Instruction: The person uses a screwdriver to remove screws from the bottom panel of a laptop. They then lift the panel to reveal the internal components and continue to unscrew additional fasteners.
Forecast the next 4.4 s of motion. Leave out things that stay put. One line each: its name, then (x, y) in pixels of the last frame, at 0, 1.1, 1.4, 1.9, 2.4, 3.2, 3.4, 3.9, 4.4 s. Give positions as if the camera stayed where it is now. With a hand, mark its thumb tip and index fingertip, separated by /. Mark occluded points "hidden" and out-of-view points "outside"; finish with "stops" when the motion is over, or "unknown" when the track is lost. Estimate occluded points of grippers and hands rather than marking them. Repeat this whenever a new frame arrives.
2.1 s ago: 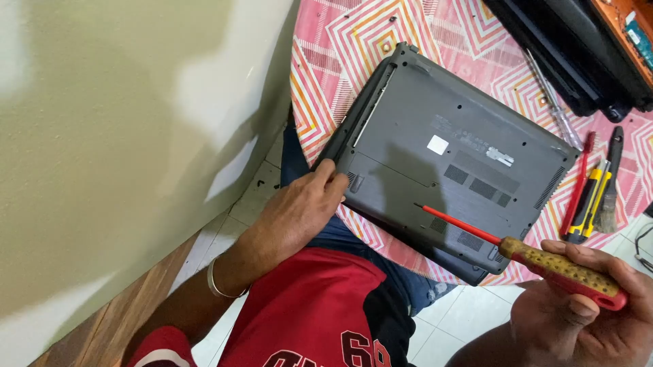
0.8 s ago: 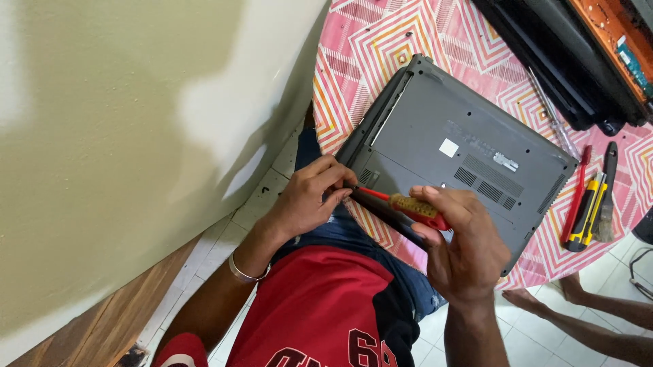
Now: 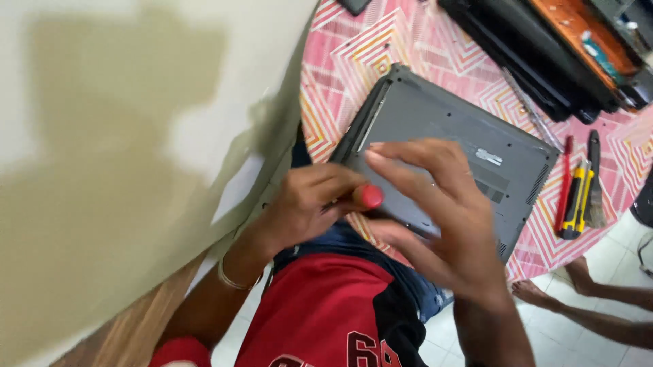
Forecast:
red and yellow screwdriver: (365, 196) (394, 210) (356, 212) (361, 212) (370, 196) (360, 209) (373, 207) (376, 197) (376, 202)
left hand: (369, 201)/(366, 185) (364, 208)/(383, 206) (373, 224)/(383, 198) (369, 216)/(359, 205) (364, 199)/(364, 193) (356, 199)/(362, 194) (358, 214)/(374, 187) (363, 196)/(372, 191) (367, 196)/(377, 189)
right hand: (372, 233)/(368, 162) (406, 244)/(388, 218) (356, 240)/(355, 201) (351, 247)/(363, 212) (361, 229)/(372, 198) (364, 230)/(347, 202) (362, 230)/(359, 197) (369, 234)/(368, 171) (413, 213)/(375, 178)

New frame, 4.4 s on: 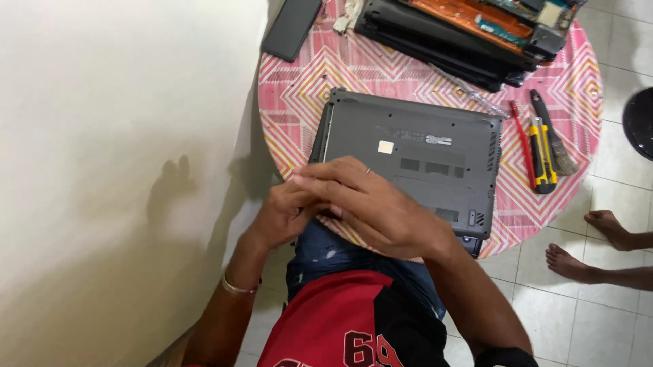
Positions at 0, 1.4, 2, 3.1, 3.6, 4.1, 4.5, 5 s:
red and yellow screwdriver: (320, 202) (326, 216) (323, 207) (329, 193) (328, 187) (321, 194) (328, 211) (330, 205)
left hand: (325, 202)/(332, 194) (325, 213)/(318, 164) (330, 217)/(320, 162) (329, 202)/(321, 148) (332, 211)/(323, 148) (328, 204)/(335, 191) (326, 214)/(338, 192) (324, 218)/(322, 215)
right hand: (333, 199)/(295, 180) (312, 224)/(292, 207) (312, 223)/(302, 199) (333, 206)/(300, 178) (330, 202)/(309, 198) (330, 205)/(312, 205) (336, 221)/(318, 204) (313, 227)/(313, 193)

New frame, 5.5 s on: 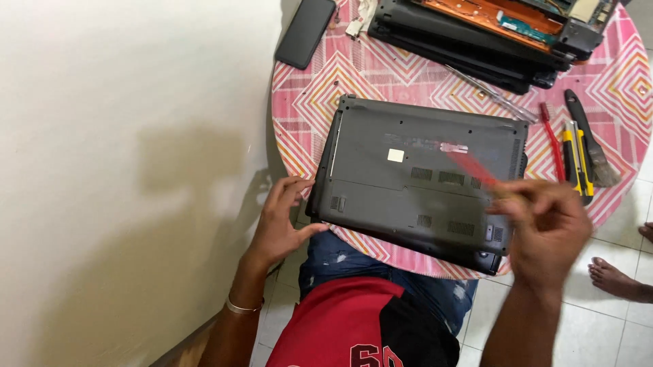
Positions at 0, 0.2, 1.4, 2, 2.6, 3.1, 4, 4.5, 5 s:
red and yellow screwdriver: (492, 183) (553, 196) (566, 206) (554, 199) (553, 205) (562, 200) (567, 195) (561, 193) (569, 182)
gray laptop with white square sticker: (420, 173) (418, 176) (407, 169) (407, 169) (404, 170) (403, 173) (403, 173) (397, 174) (396, 175)
left hand: (328, 227)/(314, 181) (334, 227)/(320, 184) (314, 83)/(311, 82) (523, 94)/(521, 91) (531, 122)/(534, 119) (540, 144)/(542, 144) (535, 146)/(539, 142) (525, 153)/(529, 147) (523, 153)/(529, 149)
right hand: (505, 197)/(532, 214) (564, 210)/(561, 204) (564, 217)/(559, 199) (556, 208)/(554, 192) (554, 213)/(553, 197) (563, 208)/(558, 192) (570, 203)/(563, 189) (563, 201)/(560, 187) (572, 192)/(568, 177)

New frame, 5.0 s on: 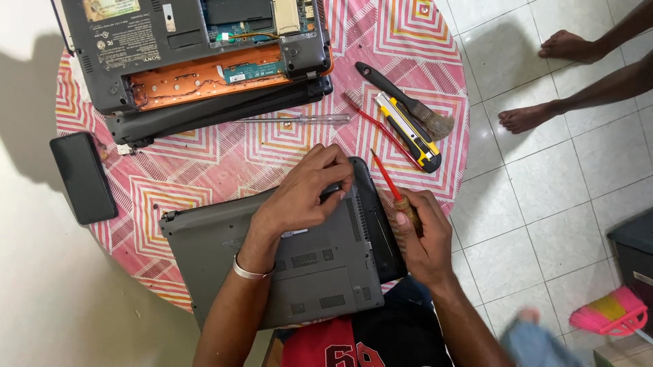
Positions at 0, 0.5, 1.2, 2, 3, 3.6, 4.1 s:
red and yellow screwdriver: (399, 198) (426, 221) (365, 233) (343, 243) (333, 296) (361, 247) (364, 240)
gray laptop with white square sticker: (273, 255) (271, 261) (268, 272) (260, 300) (263, 307) (259, 322) (258, 324)
left hand: (345, 194)/(346, 192) (326, 202)/(342, 192) (336, 205)/(342, 202) (347, 223)/(337, 219) (346, 225)/(347, 231) (353, 229)/(354, 228) (356, 224)/(357, 220)
right hand: (404, 211)/(396, 190) (429, 231)/(458, 210) (364, 234)/(366, 221) (324, 252)/(332, 226) (316, 303)/(304, 257) (338, 253)/(352, 232) (333, 249)/(360, 226)

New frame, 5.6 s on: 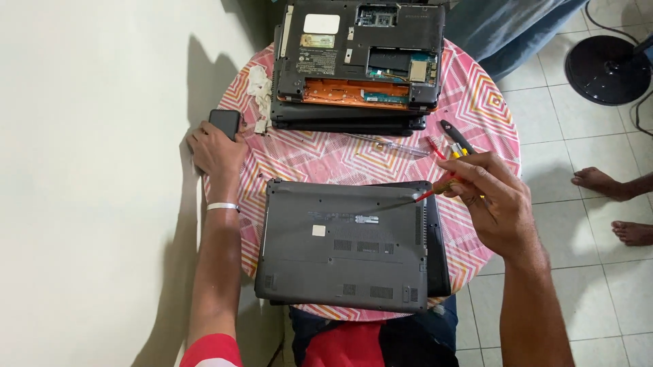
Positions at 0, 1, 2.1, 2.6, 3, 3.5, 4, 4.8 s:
red and yellow screwdriver: (445, 183) (443, 192) (465, 186) (456, 186) (455, 188) (474, 181) (519, 208) (462, 223)
gray laptop with white square sticker: (345, 245) (343, 248) (351, 250) (354, 251) (353, 253) (356, 252) (349, 246) (342, 243)
left hand: (238, 135)/(204, 125) (438, 208)/(429, 189) (434, 201)/(436, 194) (434, 199)/(437, 200) (430, 201)/(430, 198) (422, 188)/(437, 186) (384, 177)/(397, 173) (387, 192)/(388, 188)
right hand: (455, 178)/(443, 161) (448, 193)/(445, 172) (445, 187)/(467, 173) (433, 188)/(448, 169) (432, 185)/(437, 168) (468, 180)/(483, 159) (558, 194)/(557, 184) (405, 277)/(422, 235)

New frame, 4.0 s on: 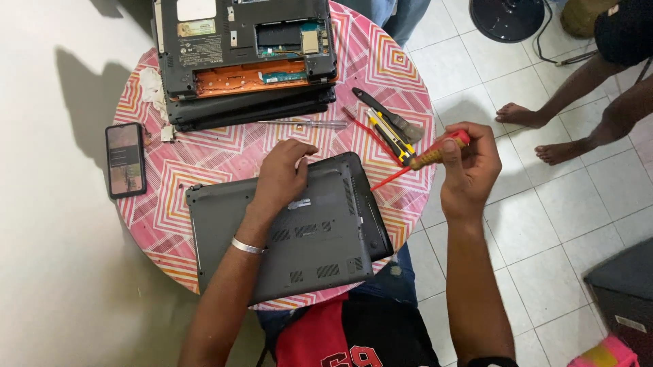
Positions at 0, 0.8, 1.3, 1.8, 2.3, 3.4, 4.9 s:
red and yellow screwdriver: (423, 159) (382, 186) (361, 199) (388, 263) (420, 236) (369, 147) (382, 108)
gray laptop with white square sticker: (280, 236) (274, 234) (274, 243) (280, 246) (318, 247) (249, 156) (232, 90)
left hand: (304, 158)/(316, 151) (311, 173)/(313, 168) (286, 197)/(268, 183) (212, 258)/(193, 258) (249, 257)/(232, 252) (164, 172)/(158, 162) (126, 140)/(120, 128)
right hand: (450, 138)/(451, 129) (342, 252)/(352, 206) (340, 223)/(337, 182) (340, 234)/(355, 191) (394, 222)/(398, 206) (332, 132)/(341, 99) (350, 59)/(357, 39)

